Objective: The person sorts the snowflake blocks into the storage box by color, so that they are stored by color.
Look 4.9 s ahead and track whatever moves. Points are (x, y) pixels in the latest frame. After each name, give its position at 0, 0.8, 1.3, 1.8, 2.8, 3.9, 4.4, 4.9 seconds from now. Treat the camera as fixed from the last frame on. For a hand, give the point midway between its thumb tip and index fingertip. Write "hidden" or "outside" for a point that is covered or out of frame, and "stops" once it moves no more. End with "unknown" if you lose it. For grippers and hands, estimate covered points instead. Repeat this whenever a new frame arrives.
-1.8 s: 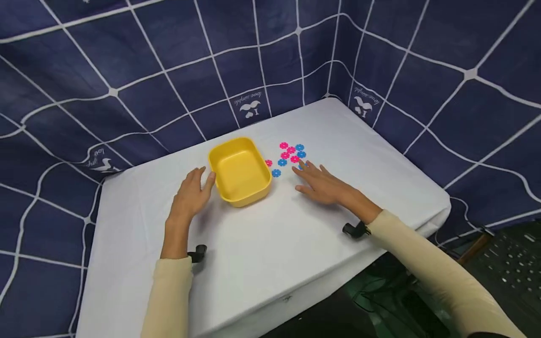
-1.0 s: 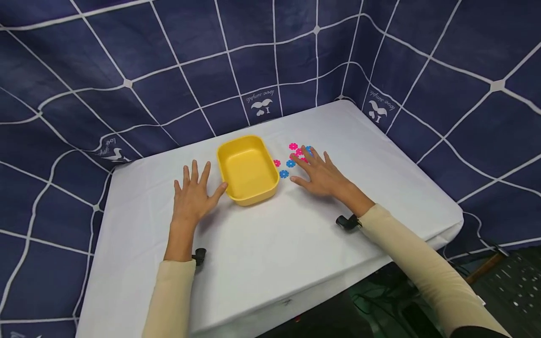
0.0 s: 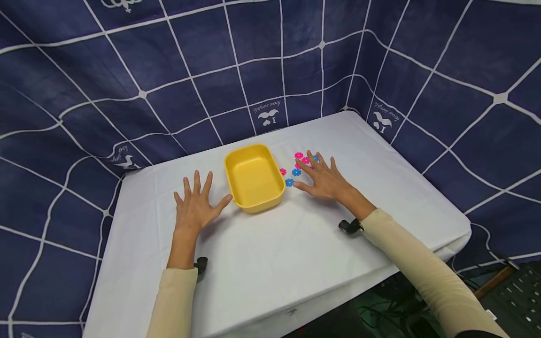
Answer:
blue snowflake block: (297, 172) (297, 172) (297, 172) (297, 172) (297, 172) (294, 175) (294, 173) (289, 163)
left hand: (215, 185) (226, 176) (231, 178) (228, 179) stops

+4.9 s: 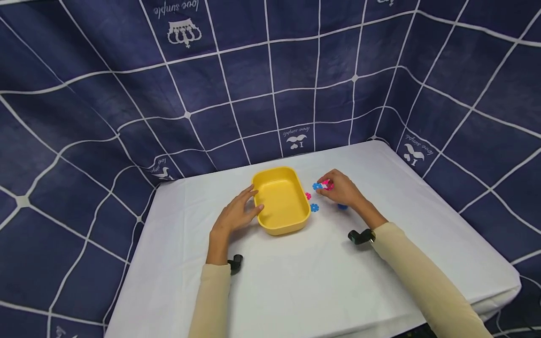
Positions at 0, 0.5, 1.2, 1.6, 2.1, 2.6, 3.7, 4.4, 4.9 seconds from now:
blue snowflake block: (318, 186) (303, 175) (282, 182) (274, 193) (272, 207) (270, 214) (269, 216) stops
right hand: (317, 188) (303, 178) (280, 184) (271, 195) (269, 210) (267, 217) (266, 219) stops

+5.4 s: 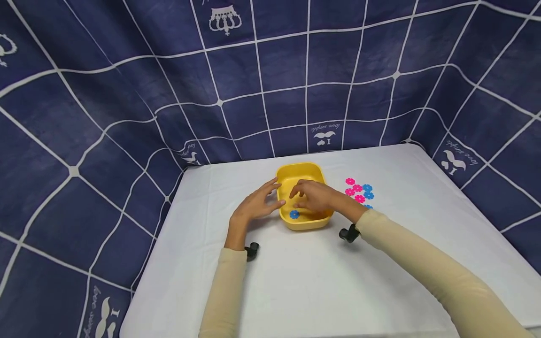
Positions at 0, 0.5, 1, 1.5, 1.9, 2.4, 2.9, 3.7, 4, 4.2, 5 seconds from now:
right hand: (290, 205) (288, 193) (291, 190) (312, 184) (331, 181) (346, 180) (343, 192) (337, 207) stops

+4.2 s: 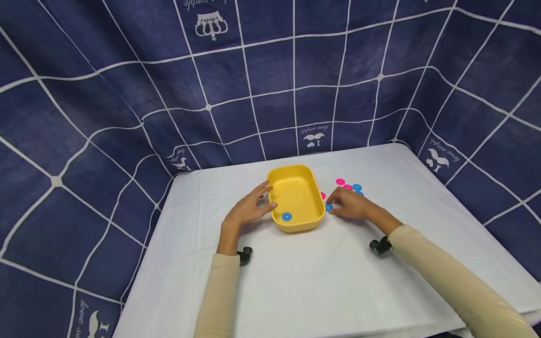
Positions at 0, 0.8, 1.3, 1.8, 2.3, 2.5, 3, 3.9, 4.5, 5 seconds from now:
blue snowflake block: (329, 207) (329, 208) (329, 209) (330, 206) (331, 197) (332, 194) (332, 184) (329, 179) (319, 181) (304, 184)
right hand: (327, 210) (327, 211) (327, 213) (330, 208) (333, 201) (333, 198) (333, 187) (329, 182) (318, 184) (304, 187)

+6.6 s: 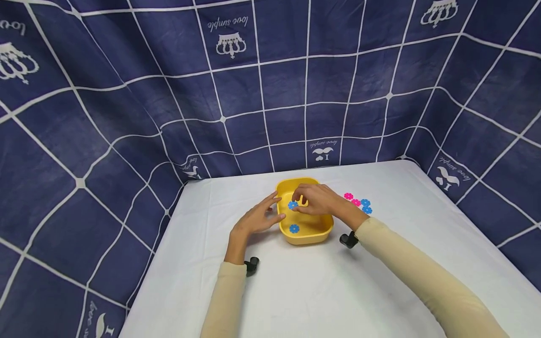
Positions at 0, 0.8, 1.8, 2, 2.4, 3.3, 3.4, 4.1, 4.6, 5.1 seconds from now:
blue snowflake block: (293, 205) (289, 212) (291, 218) stops
right hand: (291, 208) (288, 214) (289, 221) (288, 222) (288, 219) (294, 221) (294, 223) (294, 219) (296, 208) (307, 204)

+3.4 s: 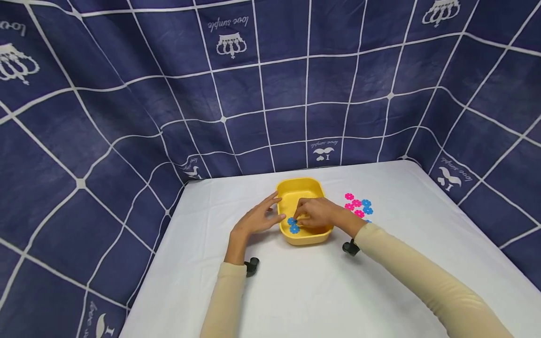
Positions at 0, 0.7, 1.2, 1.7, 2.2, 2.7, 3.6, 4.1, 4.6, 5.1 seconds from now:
right hand: (294, 224) (294, 220) (297, 208) (308, 204) (325, 199) (347, 199) (367, 210) (369, 219) (370, 223) (369, 225)

